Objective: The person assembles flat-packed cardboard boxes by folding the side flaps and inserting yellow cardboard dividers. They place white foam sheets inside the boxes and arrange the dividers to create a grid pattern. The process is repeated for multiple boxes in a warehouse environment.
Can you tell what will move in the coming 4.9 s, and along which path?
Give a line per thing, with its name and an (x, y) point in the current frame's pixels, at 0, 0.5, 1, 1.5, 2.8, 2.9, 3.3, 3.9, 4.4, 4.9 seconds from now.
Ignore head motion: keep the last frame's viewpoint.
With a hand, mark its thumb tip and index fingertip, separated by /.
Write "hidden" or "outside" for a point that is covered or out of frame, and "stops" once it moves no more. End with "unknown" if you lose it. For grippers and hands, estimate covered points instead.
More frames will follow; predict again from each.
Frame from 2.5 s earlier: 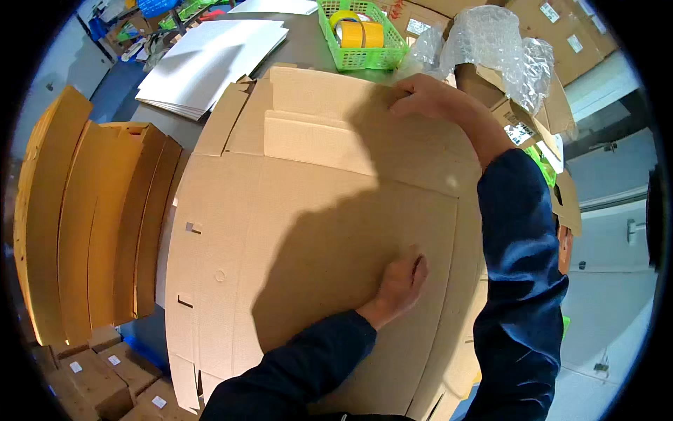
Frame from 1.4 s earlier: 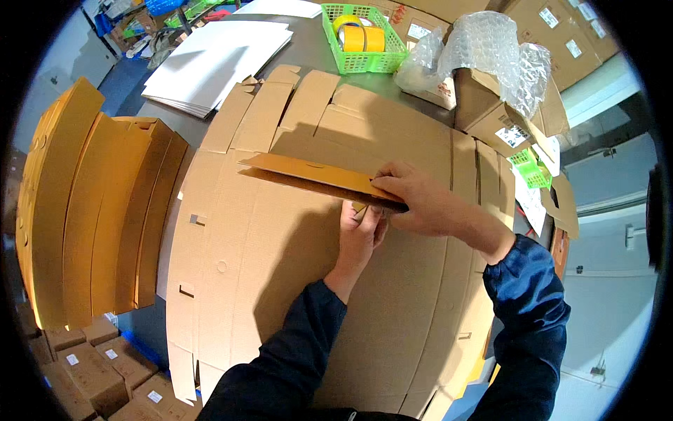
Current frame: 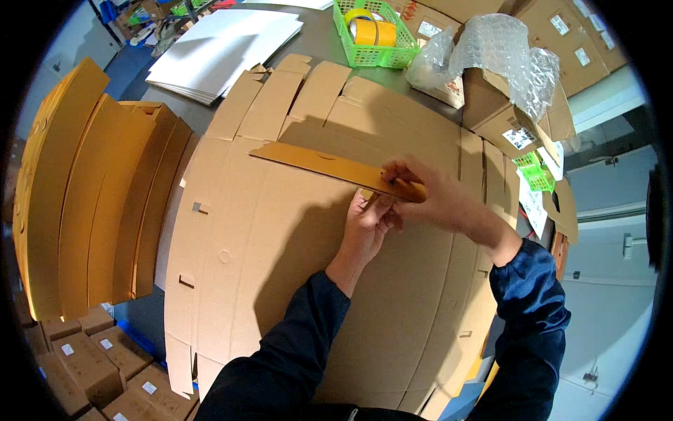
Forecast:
yellow and brown cardboard box: (336, 253) (346, 240) (346, 240) (346, 240) (332, 257) (342, 256) (333, 235) (345, 249) (350, 264) (347, 257)
small cardboard scraps: (366, 195) (397, 199) (414, 274) hidden hidden hidden hidden hidden hidden hidden
left hand: (382, 193)/(389, 188) (395, 201)/(396, 193) (411, 253)/(425, 263) (433, 407)/(438, 403) (200, 262)/(180, 238) (207, 252)/(189, 231) (190, 247)/(180, 236) (197, 247)/(192, 238) (276, 301)/(252, 264) (233, 270)/(235, 255)
right hand: (395, 207)/(389, 172) (427, 161)/(417, 120) (435, 286)/(404, 285) (515, 373)/(510, 369) (450, 338)/(459, 335) (456, 339)/(466, 338) (450, 335)/(461, 331) (472, 346)/(481, 335) (408, 353)/(445, 340) (441, 344)/(450, 323)

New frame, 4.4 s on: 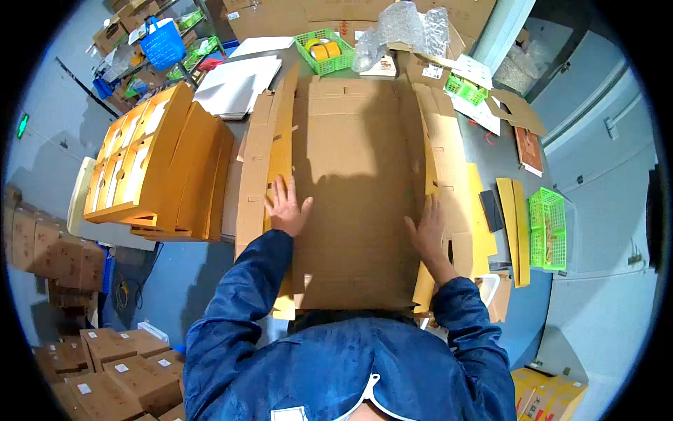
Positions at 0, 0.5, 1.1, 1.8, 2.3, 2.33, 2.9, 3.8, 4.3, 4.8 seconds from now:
yellow and brown cardboard box: (355, 189) (353, 189) (353, 193) (348, 193) (349, 193) (349, 193) (347, 181) (349, 177) (350, 183) (349, 207)
left hand: (308, 199)/(288, 176) (277, 189)/(277, 189) (276, 212)/(282, 195) (269, 262)/(283, 254) (271, 277)/(280, 277) (274, 278)/(282, 276) (326, 259)/(321, 253) (350, 257)/(348, 243) (354, 260)/(365, 253) (321, 242)/(319, 237)
right hand: (409, 217)/(429, 195) (431, 202)/(438, 197) (425, 220)/(423, 203) (423, 271)/(417, 267) (406, 259)/(409, 254) (405, 260)/(409, 255) (377, 257)/(380, 249) (355, 260)/(354, 246) (369, 315)/(363, 300) (377, 291)/(376, 289)

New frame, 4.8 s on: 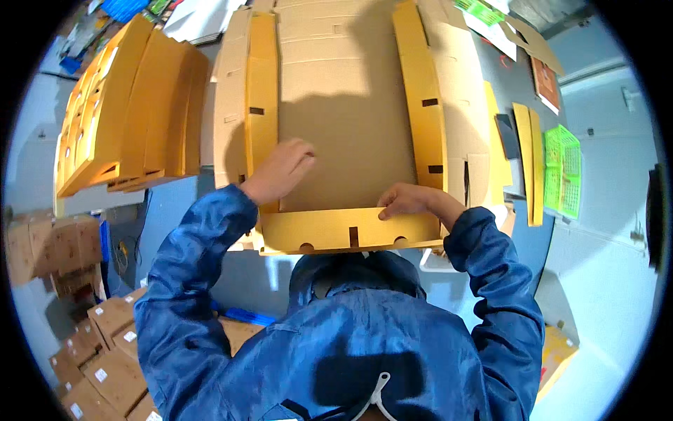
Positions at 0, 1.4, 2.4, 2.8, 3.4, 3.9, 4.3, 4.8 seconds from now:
yellow and brown cardboard box: (345, 121) (341, 117) (385, 124) (408, 122) (397, 121) (405, 115) (408, 113) (410, 111)
left hand: (313, 160)/(311, 155) (283, 219)/(294, 211) (240, 171)/(252, 149) (284, 167)/(298, 163) (334, 228)/(337, 223) (350, 194)/(352, 185) (389, 190)/(388, 183) (382, 205)/(385, 193)
right hand: (383, 217)/(381, 215) (414, 214)/(405, 211) (441, 218)/(436, 213) (428, 213)/(432, 206) (437, 202)/(439, 202) (434, 200)/(435, 194) (428, 199)/(432, 194) (429, 195)/(429, 192)

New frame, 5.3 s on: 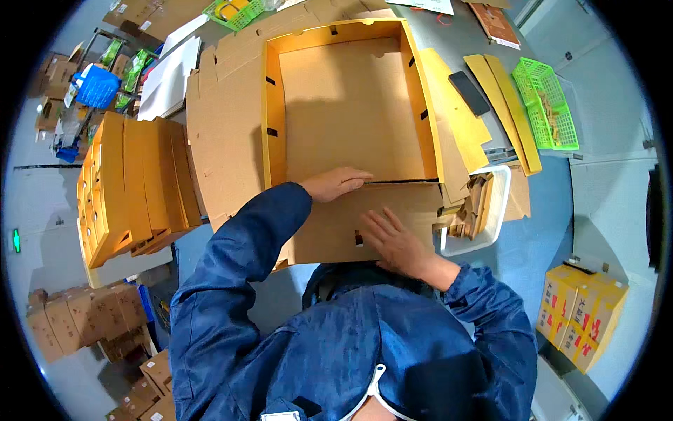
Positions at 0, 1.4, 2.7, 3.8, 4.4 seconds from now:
yellow and brown cardboard box: (349, 116) (330, 139) (306, 148) (316, 98) (293, 94)
white foam sheet: (168, 79) (168, 79) (168, 79) (168, 82) (146, 65)
left hand: (361, 183)/(370, 175) (314, 239)/(313, 225) (298, 227)/(300, 218) (194, 102)/(189, 105) (161, 66)/(158, 63)
right hand: (381, 252)/(366, 231) (426, 196)/(422, 185) (367, 156)/(366, 132) (332, 136)/(336, 111) (329, 131)/(331, 109)

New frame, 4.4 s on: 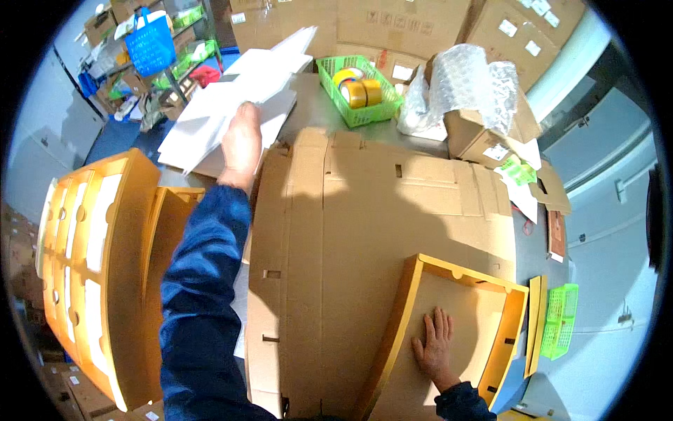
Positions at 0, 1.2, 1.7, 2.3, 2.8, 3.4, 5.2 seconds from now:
yellow and brown cardboard box: (452, 345) outside stops
white foam sheet: (237, 100) (515, 398) hidden hidden (633, 325) hidden (543, 410)
left hand: (253, 117)/(252, 109) (395, 414)/(372, 366) outside outside outside/(427, 377) outside/(537, 368) (387, 383)/(369, 368)
right hand: (418, 338)/(430, 316) (522, 348)/(505, 339) unknown

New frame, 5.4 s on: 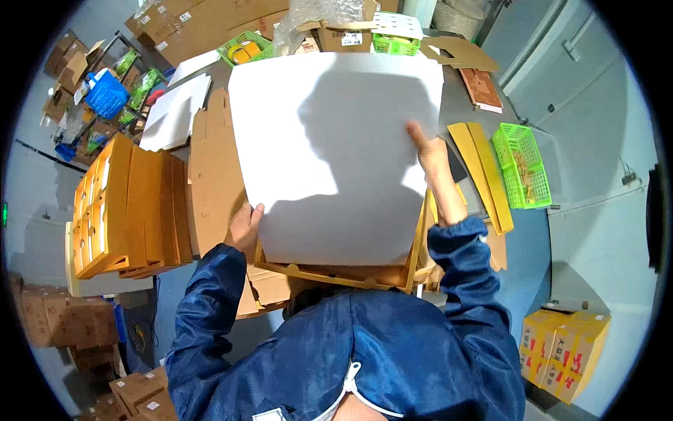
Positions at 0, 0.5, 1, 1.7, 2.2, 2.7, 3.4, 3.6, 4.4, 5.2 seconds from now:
yellow and brown cardboard box: (342, 272) (342, 272) (342, 272) (342, 272) (342, 272) (358, 196) (308, 183) (314, 199) (308, 231) (313, 236)
white foam sheet: (336, 158) (342, 176) (369, 190) (366, 188) (351, 189) (357, 187) stops
long yellow cardboard divider: (492, 176) (492, 176) (492, 176) (492, 176) (492, 176) (492, 176) (492, 176) (492, 176) (509, 169) (363, 225)
left hand: (262, 202)/(259, 205) (280, 130)/(271, 108) (292, 108)/(293, 97) (292, 122)/(290, 126) (328, 164)/(325, 142) (281, 173)/(265, 149) (252, 230)/(250, 228) (292, 274)/(291, 273) (270, 306)/(270, 302) (376, 257)/(377, 245)
right hand: (410, 122)/(410, 129) (410, 146)/(415, 151) (394, 123)/(404, 113) (396, 138)/(400, 134) (367, 177)/(383, 155) (392, 191)/(400, 172) (461, 220)/(467, 216) (453, 212)/(459, 206) (490, 203)/(509, 194) (387, 256)/(388, 236)

